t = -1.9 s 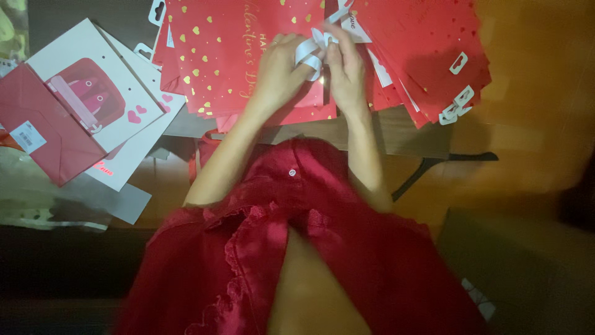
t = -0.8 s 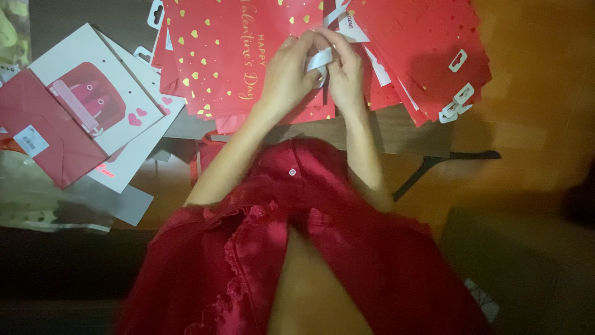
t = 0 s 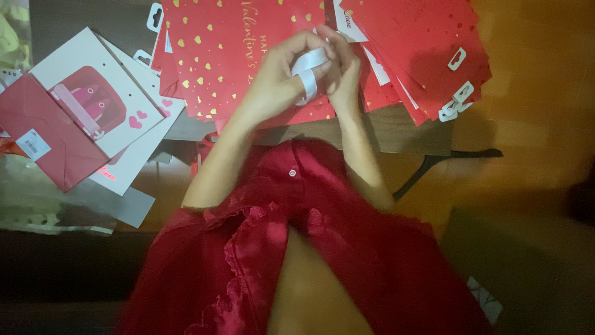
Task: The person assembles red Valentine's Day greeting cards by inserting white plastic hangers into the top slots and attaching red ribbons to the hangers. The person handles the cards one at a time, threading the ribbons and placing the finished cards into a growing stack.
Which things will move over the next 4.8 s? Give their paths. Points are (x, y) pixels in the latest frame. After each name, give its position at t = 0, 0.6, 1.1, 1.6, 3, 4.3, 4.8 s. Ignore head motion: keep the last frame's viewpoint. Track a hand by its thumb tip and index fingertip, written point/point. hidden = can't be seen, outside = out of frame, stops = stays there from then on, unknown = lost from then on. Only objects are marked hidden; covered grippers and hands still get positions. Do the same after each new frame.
white satin ribbons: (308, 69) (311, 61) (310, 61) (307, 63) (301, 58) (296, 57) (294, 57)
left hand: (325, 66)/(326, 60) (317, 48)/(308, 26) (314, 39)/(303, 32) (311, 47)/(304, 41) (306, 37)/(301, 37) stops
right hand: (326, 52)/(322, 29) (332, 48)/(324, 28) (332, 50)/(329, 28) (346, 43)/(328, 34) (314, 40)/(314, 32) stops

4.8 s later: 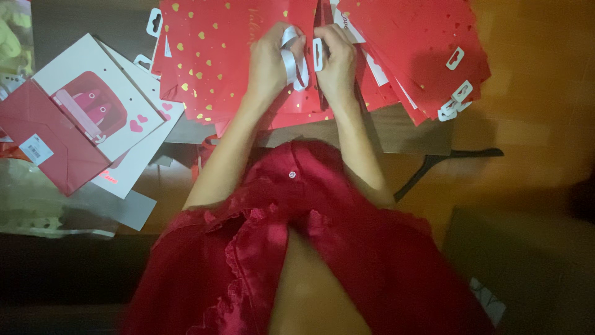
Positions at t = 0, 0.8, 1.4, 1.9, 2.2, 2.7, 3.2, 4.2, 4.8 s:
white satin ribbons: (293, 60) (293, 59) (294, 58) (293, 58) (293, 57) (306, 77) (297, 78) (289, 73) (291, 71)
left hand: (301, 38)/(298, 37) (301, 38)/(299, 37) (302, 36)/(298, 35) (301, 36)/(298, 34) (303, 38)/(300, 36) (322, 85)/(304, 66) (307, 80)/(296, 75) (306, 69)/(307, 66) (309, 67)/(302, 71)
right hand: (317, 42)/(317, 34) (312, 42)/(313, 32) (315, 39)/(316, 32) (314, 36)/(313, 31) (316, 39)/(316, 32) (323, 35)/(318, 30) (321, 75)/(318, 64) (315, 75)/(313, 57) (333, 74)/(317, 59)

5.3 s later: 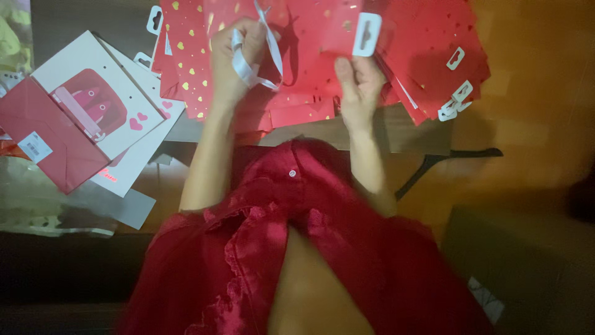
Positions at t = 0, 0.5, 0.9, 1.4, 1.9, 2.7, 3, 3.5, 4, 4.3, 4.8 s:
white satin ribbons: (258, 58) (279, 57) (289, 58) (289, 57) (284, 50) (291, 55) (355, 48) (325, 33) (308, 48) (307, 47) (327, 41)
red Valentine gift bag with gold hearts: (293, 47) (339, 28) (426, 38) (412, 58) stops
red ribbon: hidden hidden hidden hidden hidden hidden hidden (299, 40) (298, 45) (297, 49) (295, 54)
left hand: (259, 28)/(271, 42) (285, 33)/(294, 39) (299, 36)/(308, 22) (265, 48)/(266, 21) (268, 49)/(261, 18) (276, 34)/(273, 32) (276, 39)/(265, 23) (301, 55)/(289, 53) (292, 32)/(293, 38) (250, 19)/(248, 27) (300, 71)/(292, 53)
right hand: (341, 63)/(335, 54) (346, 70)/(349, 70) (457, 91)/(478, 85) (354, 74)/(353, 65) (298, 78)/(309, 63) (298, 76)/(295, 78) (379, 57)/(362, 69) (316, 47)/(314, 40) (296, 67)/(303, 46) (298, 66)/(303, 47) (318, 44)/(315, 44)

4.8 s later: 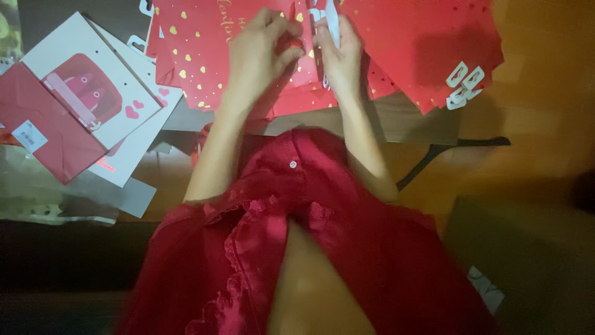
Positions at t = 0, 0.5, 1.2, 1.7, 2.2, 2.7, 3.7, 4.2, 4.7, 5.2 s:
white satin ribbons: (331, 22) (327, 25) (330, 22) (336, 15) (324, 30) (322, 28) (322, 12) (325, 14) (321, 14) (334, 11)
red Valentine gift bag with gold hearts: (244, 45) (242, 33) (242, 34) (243, 33) (241, 33) (240, 35) stops
red ribbon: (297, 37) (303, 15) (304, 13) (299, 8) hidden hidden hidden hidden hidden hidden
left hand: (302, 55)/(294, 35) (300, 20)/(295, 19) (301, 22)/(302, 18) (291, 14)/(292, 17) (307, 11)/outside outside outside (290, 4)/(289, 2) (289, 5)/(289, 4) (281, 19)/(276, 14)
right hand: (322, 25)/(318, 26) (319, 34)/(317, 26) (319, 30)/(317, 27) (326, 16)/(321, 24) (310, 42)/(313, 26) (309, 36)/(314, 29) (312, 12)/(320, 1) (315, 14)/(318, 6) (316, 13)/(320, 5) (319, 8)/(321, 23)

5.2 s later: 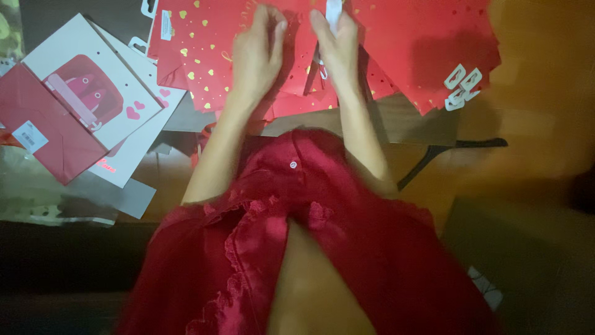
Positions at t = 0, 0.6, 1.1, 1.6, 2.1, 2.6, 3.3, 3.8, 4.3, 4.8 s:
white satin ribbons: (334, 13) (356, 40) (356, 31) (322, 34) (322, 31) (318, 32) (321, 29) (327, 25) (332, 21) (333, 18)
red Valentine gift bag with gold hearts: (238, 39) (309, 31) (427, 38) stops
red ribbon: hidden hidden (299, 40) (298, 46) (276, 65) (266, 51) (294, 59) stops
left hand: (281, 21)/(276, 16) (238, 32)/(233, 31) (284, 20)/(276, 2) (305, 43)/(298, 42) (277, 16)/(286, 27) (269, 14)/(287, 7) (296, 24)/(291, 12) (288, 17)/(286, 16) (296, 19)/(295, 20) (296, 22)/(295, 14)
right hand: (318, 10)/(320, 25) (329, 58)/(332, 64) (341, 49)/(329, 41) (303, 64)/(305, 24) (292, 60)/(308, 18) (289, 67)/(309, 31) (310, 46)/(318, 27) (317, 44)/(321, 26) (312, 32)/(316, 21) (313, 26)/(317, 14)

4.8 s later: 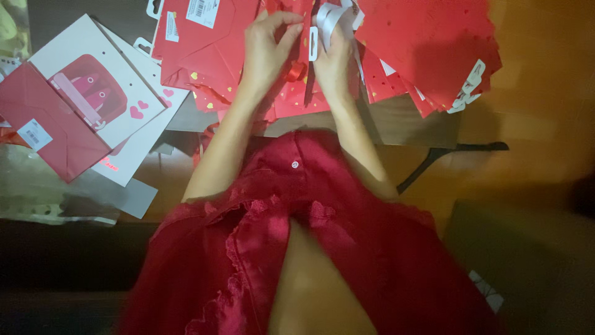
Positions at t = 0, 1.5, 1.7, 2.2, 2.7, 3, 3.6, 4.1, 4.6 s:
white satin ribbons: (335, 21) (339, 19) (338, 22) (328, 35) (330, 35) (330, 34) (333, 33) (359, 29) (330, 40)
red ribbon: (295, 65) (298, 68) (293, 57) (287, 40) (287, 43) (286, 41) (282, 37) (285, 16) hidden
left hand: (299, 26)/(298, 18) (313, 80)/(301, 62) (303, 63)/(291, 56) (293, 35)/(282, 37) (294, 41)/(287, 38) (292, 40)/(285, 39) (289, 36)/(281, 36) (286, 32)/(289, 13) (300, 37)/(307, 4)
right hand: (316, 30)/(319, 17) (321, 32)/(326, 19) (314, 43)/(317, 31) (302, 51)/(308, 35) (307, 49)/(313, 40) (306, 46)/(308, 34) (309, 43)/(310, 36) (357, 38)/(338, 43) (308, 49)/(301, 40)

